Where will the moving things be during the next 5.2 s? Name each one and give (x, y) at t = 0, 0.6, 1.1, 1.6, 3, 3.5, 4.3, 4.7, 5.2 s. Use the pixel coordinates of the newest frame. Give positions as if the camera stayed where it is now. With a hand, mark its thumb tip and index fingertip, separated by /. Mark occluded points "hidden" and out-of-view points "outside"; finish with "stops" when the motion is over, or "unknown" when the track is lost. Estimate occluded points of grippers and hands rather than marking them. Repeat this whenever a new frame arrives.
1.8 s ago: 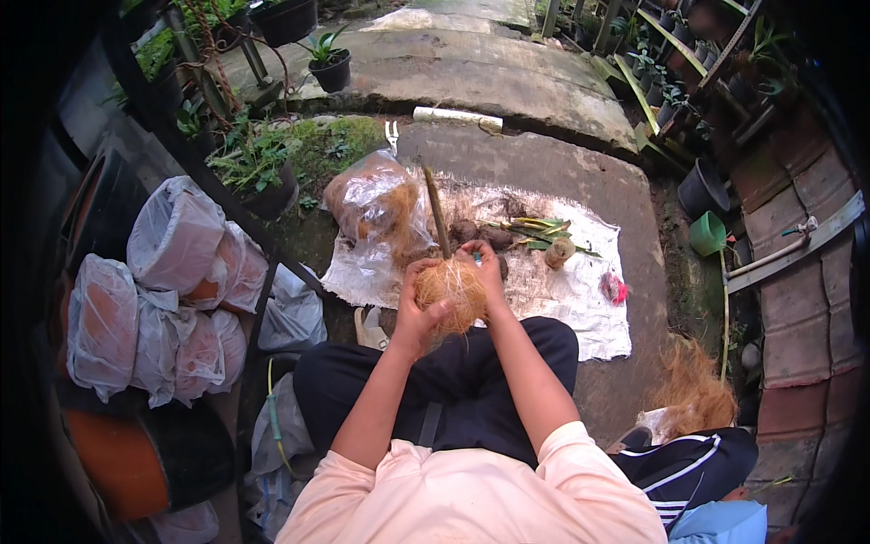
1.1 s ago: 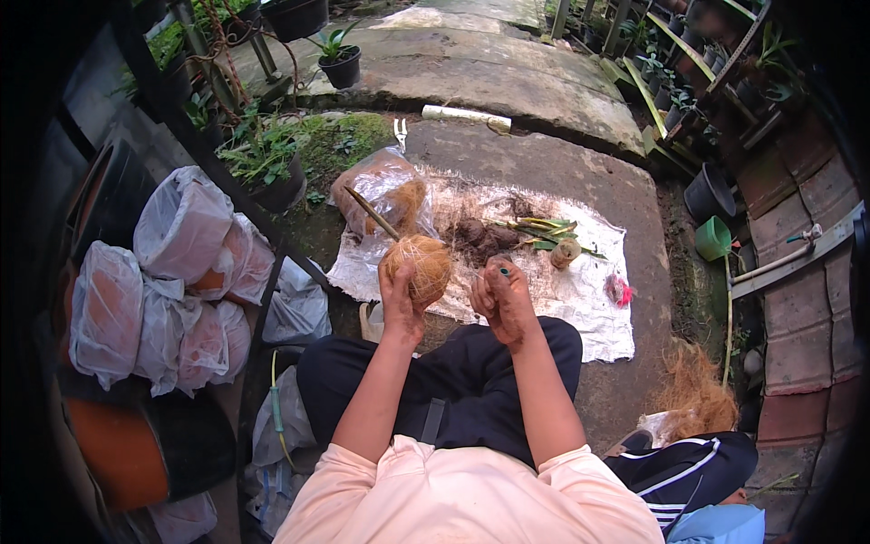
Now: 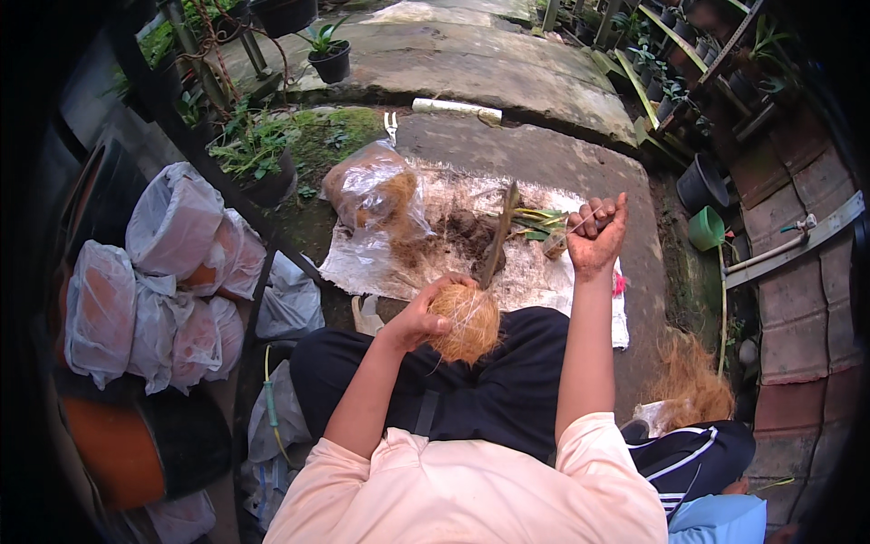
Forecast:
coconut fiber ball with plant leaf: (464, 322) (423, 297) (401, 259) (393, 260) (425, 260) (397, 251) (440, 297) (453, 299) (450, 287)
small teal spool of white thread: hidden hidden (546, 253) (495, 317) (433, 391) (460, 413) (486, 230) hidden hidden
left hand: (448, 328)/(469, 283) (377, 292)/(429, 249) (360, 253)/(398, 237) (357, 254)/(397, 236) (397, 255)/(408, 243) (362, 250)/(385, 238) (411, 293)/(426, 256) (428, 293)/(433, 262) (410, 263)/(424, 263)
right hand: (625, 194)/(611, 214) (463, 261)/(461, 272) (530, 230)/(527, 245) (466, 308)/(479, 320) (404, 411)/(421, 406) (437, 423)/(453, 423) (460, 216)/(469, 226) (458, 235)/(458, 246) (480, 245)/(472, 254)

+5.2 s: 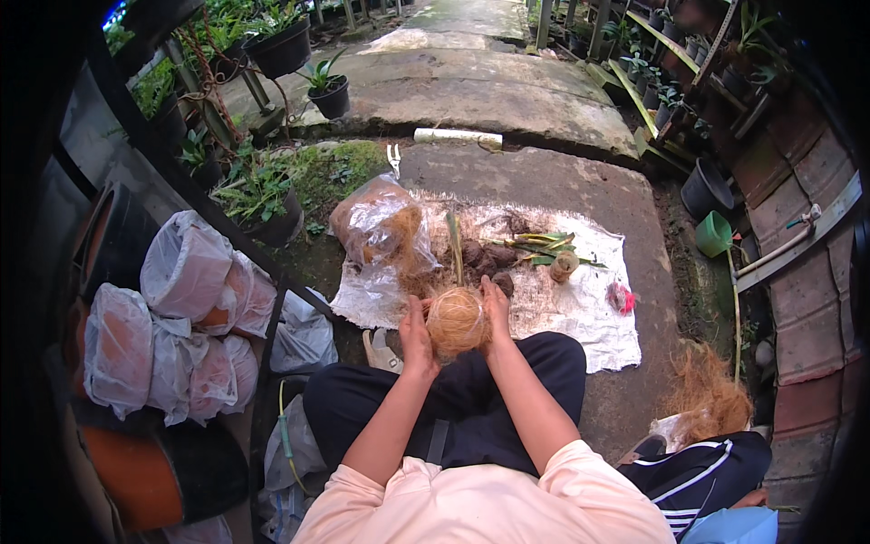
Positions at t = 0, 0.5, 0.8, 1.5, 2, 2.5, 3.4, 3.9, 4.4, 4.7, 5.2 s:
coconut fiber ball with plant leaf: (457, 320) (441, 313) (446, 316) (445, 319) (390, 296) (385, 309) (424, 335) (428, 340) (448, 347) (436, 332) (421, 324)
left hand: (416, 298)/(431, 297) (410, 297)/(428, 291) (417, 296)/(421, 284) (432, 306)/(431, 289) (362, 284)/(374, 274) (345, 297)/(367, 279) (395, 316)/(412, 310) (400, 324)/(420, 316) (416, 331)/(439, 322) (412, 322)/(416, 308) (385, 309)/(396, 302)
right hand: (485, 276)/(477, 286) (473, 273)/(464, 285) (470, 284)/(461, 285) (500, 286)/(498, 306) (508, 295)/(495, 328) (555, 270)/(559, 297) (527, 281)/(522, 296) (528, 285)/(524, 295) (532, 283)/(527, 292) (543, 259)/(539, 276) (615, 249)/(609, 274)

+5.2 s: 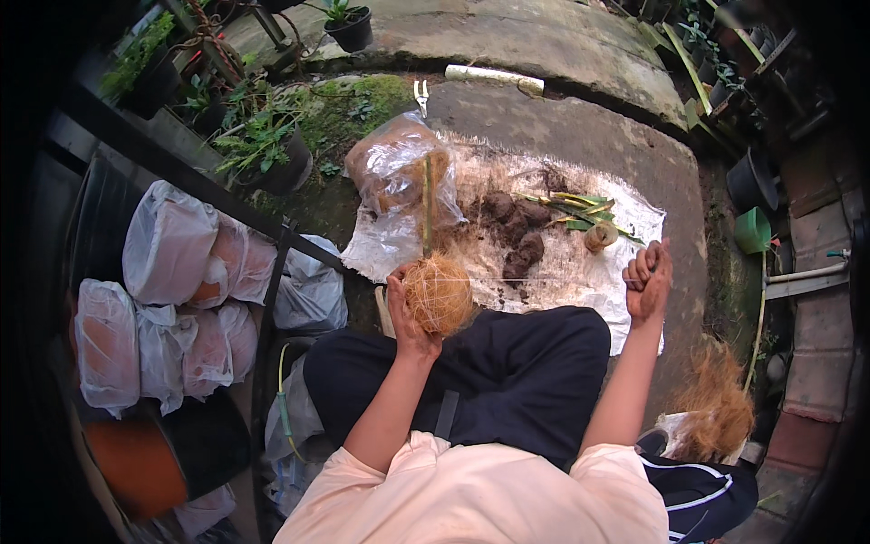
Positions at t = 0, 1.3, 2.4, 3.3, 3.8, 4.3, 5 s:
coconut fiber ball with plant leaf: (436, 295) (413, 251) (460, 280) (465, 310) (476, 326) (470, 326) (438, 291)
small teal spool of white thread: hidden (495, 287) hidden (528, 314) (601, 278) (641, 238) (565, 253)
left hand: (396, 277)/(409, 266) (377, 266)/(412, 239) (454, 292)/(438, 261) (480, 332)/(458, 278) (480, 355)/(472, 296) (479, 357)/(469, 305) (441, 296)/(422, 260)
right hand: (666, 237)/(654, 264) (477, 275)/(488, 290) (467, 315)/(490, 299) (499, 328)/(519, 330) (567, 282)/(578, 290) (638, 225)/(635, 234) (575, 227)/(560, 236)

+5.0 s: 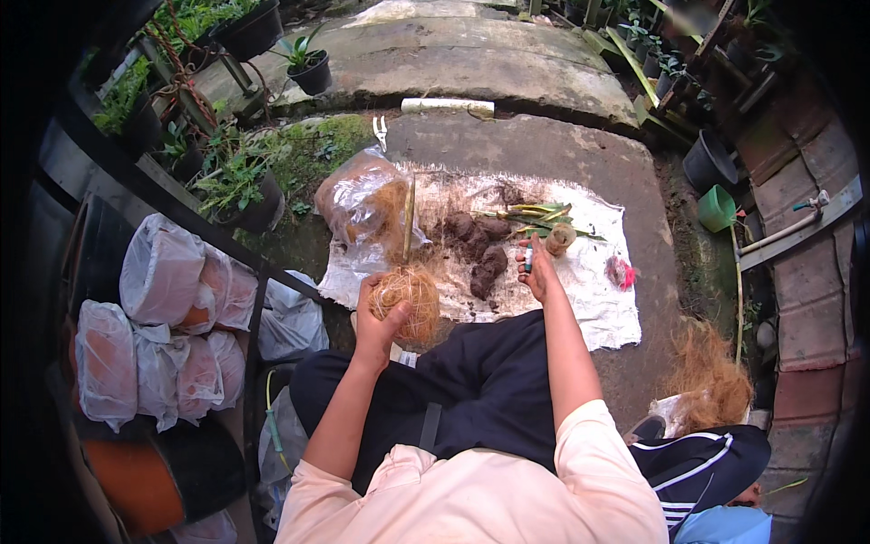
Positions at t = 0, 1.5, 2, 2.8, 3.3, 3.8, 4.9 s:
coconut fiber ball with plant leaf: (405, 302) (398, 293) (401, 297) (405, 286) (451, 284) (465, 283) (513, 290)
small teal spool of white thread: (527, 260) (547, 260) (544, 266) (527, 278) stops
left hand: (408, 305)/(389, 276) (330, 290)/(378, 271) (334, 289)/(380, 272) (350, 280)/(381, 264) (444, 306)/(428, 270) (450, 304)/(444, 298) (447, 299)/(448, 313)
right hand: (533, 234)/(521, 245) (555, 239)/(549, 241) (560, 243)/(558, 248) (434, 282)/(431, 262) (479, 280)/(472, 267) (491, 281)/(487, 265) (549, 296)/(542, 269)

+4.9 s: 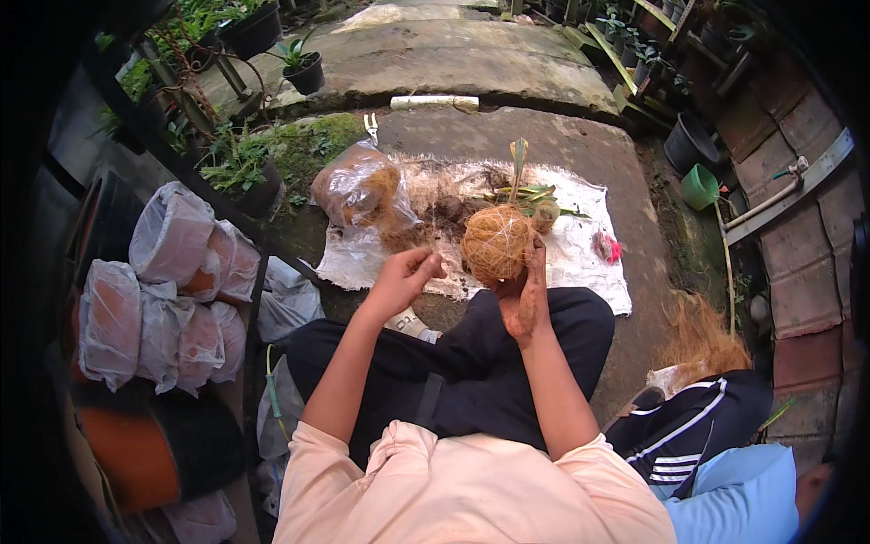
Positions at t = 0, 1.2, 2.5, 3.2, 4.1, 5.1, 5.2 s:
coconut fiber ball with plant leaf: (498, 245) (492, 236) (427, 145) (429, 184) stops
green snake plant leaf cutting: hidden hidden hidden hidden (514, 196) (464, 178) (433, 181)
left hand: (437, 258)/(439, 274) (505, 244)/(483, 205) (438, 141)/(413, 134) (443, 182)/(412, 170) (504, 207)/(502, 200) (445, 183)/(443, 183) (420, 208)/(418, 203)
right hand: (531, 245)/(523, 226) (502, 253)/(511, 233) (463, 277)/(462, 274) (461, 282)/(460, 280) (457, 286)/(456, 280) (460, 277)/(462, 275) (460, 278)/(461, 275)

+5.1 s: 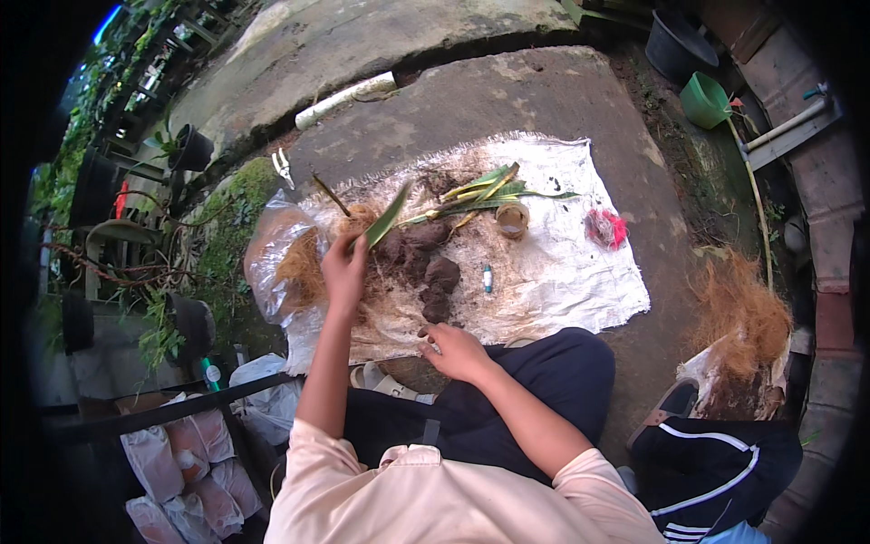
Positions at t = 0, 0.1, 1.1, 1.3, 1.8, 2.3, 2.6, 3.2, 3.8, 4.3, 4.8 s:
green snake plant leaf cutting: (386, 218) (350, 240) (385, 251) (389, 246) (379, 247) (395, 247) (406, 248) (410, 252) (381, 257) (386, 257) (406, 259)
dark brown soil clump: (435, 305) (435, 305) (435, 305) (435, 304) (441, 302) (461, 289) (435, 294) (420, 300) (400, 310) (399, 319) (430, 300)
left hand: (363, 239)/(363, 236) (346, 285)/(345, 274) (365, 279)/(379, 287) (369, 281)/(380, 286) (393, 285)/(388, 269) (394, 287)/(396, 273) (395, 293)/(398, 284) (402, 291)/(401, 284) (381, 280)/(378, 280) (390, 283)/(384, 282) (408, 293)/(402, 287)
right hand: (423, 347)/(427, 337) (423, 348)/(427, 337) (443, 351)/(451, 332) (443, 318)/(448, 281) (446, 318)/(435, 293) (475, 283)/(472, 276) (457, 272)/(447, 277) (425, 265)/(431, 276) (393, 318)/(419, 308) (399, 325)/(423, 323) (436, 303)/(449, 301)

